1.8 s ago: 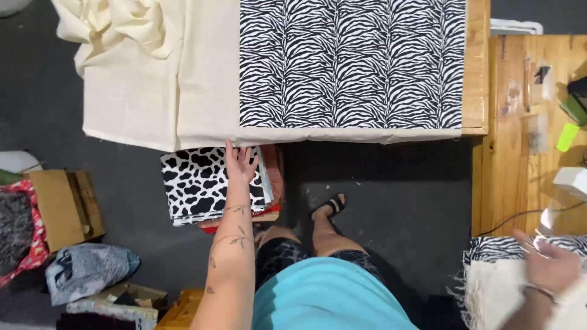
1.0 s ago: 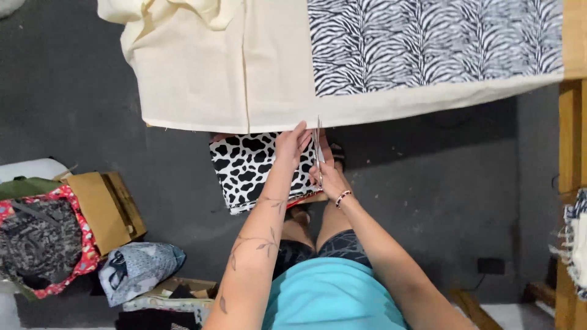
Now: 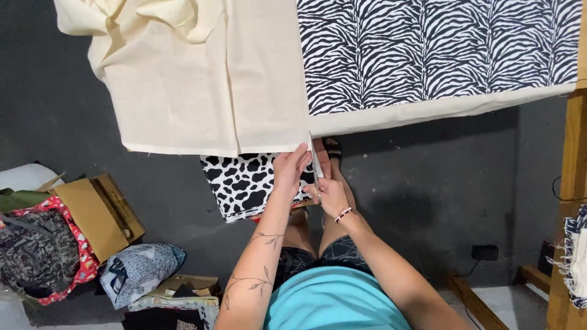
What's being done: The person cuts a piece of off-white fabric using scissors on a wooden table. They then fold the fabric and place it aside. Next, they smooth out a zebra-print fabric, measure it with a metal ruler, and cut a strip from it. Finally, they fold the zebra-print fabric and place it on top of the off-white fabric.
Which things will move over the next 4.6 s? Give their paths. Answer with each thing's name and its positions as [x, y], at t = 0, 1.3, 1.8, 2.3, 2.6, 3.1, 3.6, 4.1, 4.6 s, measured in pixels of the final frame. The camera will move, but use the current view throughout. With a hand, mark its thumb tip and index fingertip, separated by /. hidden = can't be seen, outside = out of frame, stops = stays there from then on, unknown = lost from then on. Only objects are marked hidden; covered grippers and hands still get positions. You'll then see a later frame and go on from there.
metal scissors: [315, 165] [313, 144] [311, 139] [312, 133] [310, 129] [311, 122] [311, 112] [312, 100] [311, 89]
left hand: [307, 144]/[302, 150] [300, 148]/[298, 149] [300, 147]/[298, 150] [285, 133]/[277, 148] [273, 101]/[251, 72] [260, 99]/[236, 71] [256, 97]/[236, 70] stops
right hand: [303, 187]/[312, 196] [300, 155]/[311, 171] [298, 150]/[308, 167] [300, 145]/[310, 163] [300, 137]/[308, 156] [300, 134]/[310, 153] [297, 123]/[310, 144] [298, 106]/[311, 129] [298, 92]/[310, 115]

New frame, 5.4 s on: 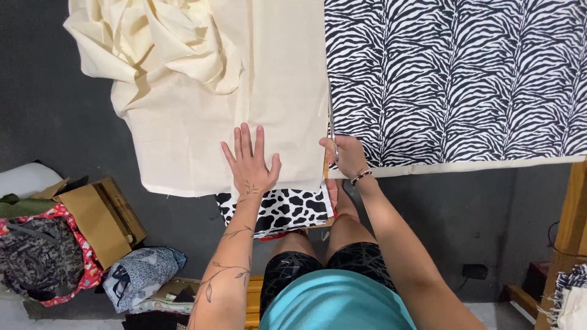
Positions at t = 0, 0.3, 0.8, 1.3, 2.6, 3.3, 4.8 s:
metal scissors: [332, 130] [334, 119] [332, 105] [331, 88] [331, 68] [330, 51] [328, 23]
left hand: [276, 153]/[262, 126] [276, 153]/[261, 126] [276, 153]/[262, 125] [276, 153]/[261, 124] [277, 153]/[263, 123] [278, 151]/[261, 122] [272, 15]/outside
right hand: [318, 136]/[328, 159] [321, 119]/[329, 145] [320, 105]/[328, 135] [320, 91]/[327, 123] [318, 64]/[328, 97] [316, 46]/[326, 78] [311, 14]/[322, 48]

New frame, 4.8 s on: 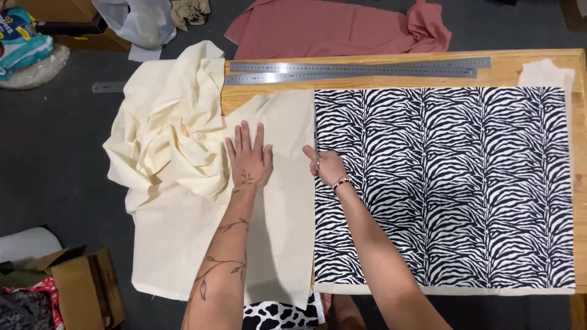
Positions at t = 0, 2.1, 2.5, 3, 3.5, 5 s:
metal scissors: [316, 152] [463, 220] [465, 212] [468, 219] [474, 235] [532, 103]
left hand: [270, 146]/[262, 126] [326, 171]/[326, 148] [438, 239]/[441, 208] [408, 249]/[408, 219] [411, 247]/[407, 213] [392, 126]/[382, 89]
right hand: [302, 146]/[311, 170] [438, 217]/[460, 213] [457, 219]/[483, 218] [460, 229]/[486, 225] [466, 235]/[494, 211] [510, 115]/[541, 96]

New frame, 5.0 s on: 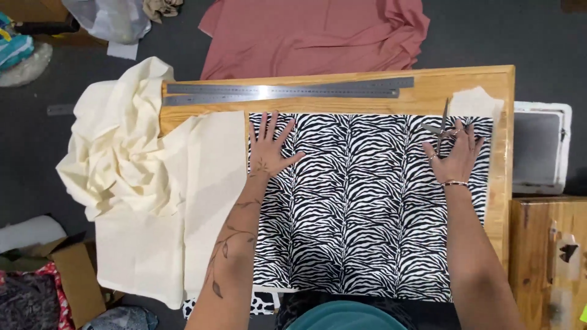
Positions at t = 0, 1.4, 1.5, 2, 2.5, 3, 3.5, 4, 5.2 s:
metal scissors: [442, 132] [432, 209] [436, 218] [417, 284] [444, 320] [481, 291] [464, 245] [318, 249] [120, 227]
left hand: [305, 154]/[295, 120] [342, 279]/[339, 252] [342, 279]/[339, 253] [340, 283]/[338, 258] [383, 289]/[387, 268] [485, 256]/[497, 236] [466, 226]/[467, 222] outside [5, 280]/outside
right hand: [421, 143]/[452, 125] [422, 223]/[449, 213] [421, 232]/[450, 221] [402, 298]/[423, 295] [426, 326]/outside [470, 297]/[482, 310] [455, 265]/[469, 270] [312, 270]/[329, 276] [124, 233]/[131, 233]

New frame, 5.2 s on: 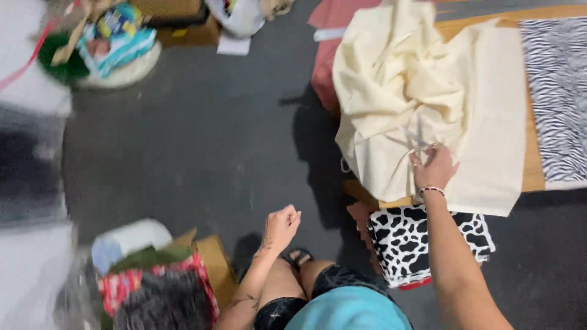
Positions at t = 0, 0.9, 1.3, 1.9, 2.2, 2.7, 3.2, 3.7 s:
metal scissors: [419, 143] [429, 72] outside [438, 60] [446, 74] [457, 58] [471, 39] [471, 39]
large off-white fabric: [431, 115] [424, 75] outside outside outside outside outside [551, 28]
left hand: [300, 213]/[288, 223] [357, 38]/[396, 6] outside outside outside outside outside outside
right hand: [411, 155]/[431, 148] [404, 63]/[410, 75] outside [419, 68]/[417, 72] [425, 74]/[419, 83] outside [552, 6]/[536, 23] [480, 17]/[450, 31]

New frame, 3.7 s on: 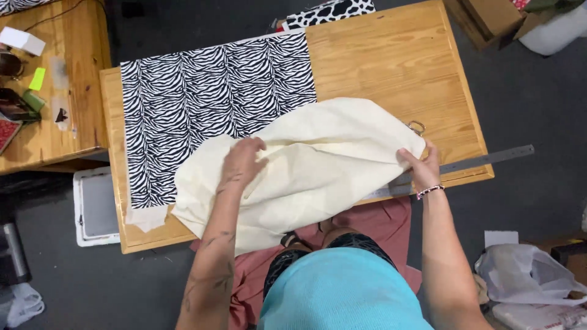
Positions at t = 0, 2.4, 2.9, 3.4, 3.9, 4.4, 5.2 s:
large off-white fabric: [303, 170] [423, 48] outside [319, 43] [305, 118] [306, 116] [307, 127]
left hand: [261, 160]/[258, 149] [167, 1]/[168, 4] outside [83, 152]/[92, 152] [174, 224]/[168, 222] [170, 209]/[174, 214] [135, 237]/[128, 236]
right hand: [400, 150]/[423, 138] outside outside [545, 67]/[532, 73] [453, 161]/[457, 156] [452, 164]/[464, 161] [467, 173]/[477, 172]

